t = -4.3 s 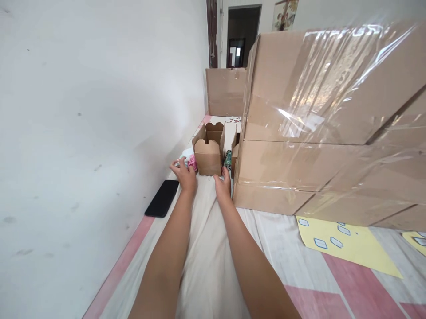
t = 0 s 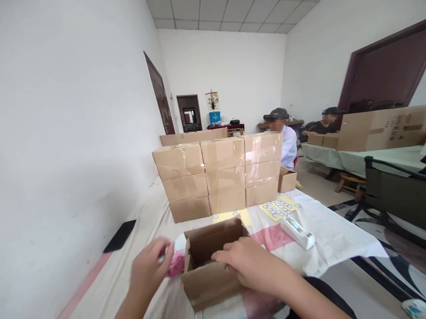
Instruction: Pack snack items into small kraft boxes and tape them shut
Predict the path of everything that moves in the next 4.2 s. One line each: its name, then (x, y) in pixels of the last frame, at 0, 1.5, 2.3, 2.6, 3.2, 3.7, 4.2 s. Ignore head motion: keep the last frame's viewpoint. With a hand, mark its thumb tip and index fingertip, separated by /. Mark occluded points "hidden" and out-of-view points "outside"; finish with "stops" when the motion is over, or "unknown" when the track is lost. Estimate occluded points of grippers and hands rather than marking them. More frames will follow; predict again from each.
small kraft cardboard box: (214, 263) (201, 269) (193, 276) (195, 275) (191, 278) (191, 285) (189, 279)
pink and teal soft pack with white lid: (173, 260) (146, 263) (185, 250) (199, 257) (200, 273) (201, 280) (200, 279)
left hand: (174, 253)/(175, 249) (144, 260)/(119, 231) (183, 254)/(180, 232) (187, 270)/(190, 249) (198, 265)/(197, 259) (196, 294)/(192, 302) (191, 274)/(193, 263)
right hand: (232, 264)/(222, 267) (219, 282)/(203, 274) (210, 293)/(212, 291) (211, 291)/(212, 293) (209, 292)/(214, 296) (211, 305)/(217, 310) (208, 298)/(211, 305)

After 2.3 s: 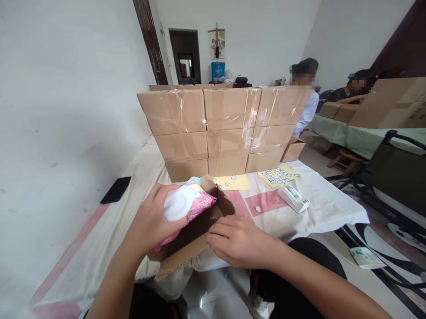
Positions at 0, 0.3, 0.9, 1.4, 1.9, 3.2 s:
pink and teal soft pack with white lid: (185, 207) (200, 214) (199, 226) (201, 232) (199, 231) (195, 232)
left hand: (183, 211)/(179, 190) (187, 225)/(190, 207) (198, 219)/(197, 214) (196, 243)/(192, 249) (191, 227)/(192, 218) (184, 241)/(188, 228)
right hand: (211, 245)/(212, 243) (212, 245)/(213, 245) (210, 245)/(215, 248) (213, 256)/(217, 259) (209, 250)/(212, 255) (225, 230)/(205, 212)

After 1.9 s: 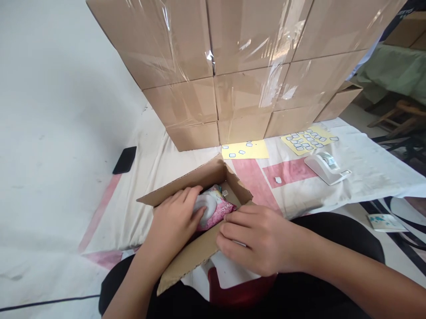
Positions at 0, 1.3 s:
left hand: (202, 204)/(203, 194) (196, 215)/(200, 203)
right hand: (225, 240)/(228, 242) (242, 208)/(218, 188)

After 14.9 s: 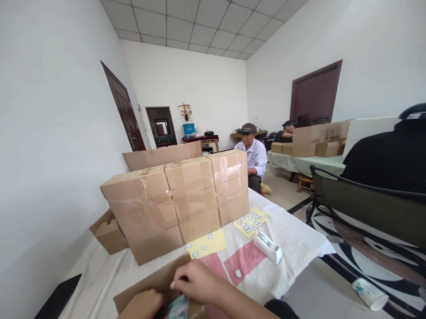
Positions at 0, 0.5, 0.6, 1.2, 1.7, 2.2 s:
small kraft cardboard box: (166, 297) (166, 303) (171, 306) outside outside outside
pink and teal soft pack with white lid: (178, 308) (177, 314) outside outside outside outside
left hand: outside (160, 317)/(162, 315) (156, 304)/(159, 307) outside outside outside
right hand: (171, 290)/(174, 295) (174, 285)/(177, 290) (176, 285)/(179, 290) (188, 294)/(190, 290) outside/(176, 314) outside/(168, 310)

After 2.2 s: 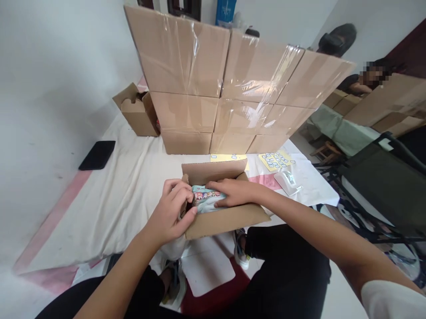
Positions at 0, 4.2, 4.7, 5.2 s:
left hand: (193, 206)/(190, 206) (205, 204)/(199, 208) (206, 204)/(201, 209) (205, 203)/(203, 209)
right hand: (216, 206)/(207, 191) (214, 207)/(220, 200) unknown

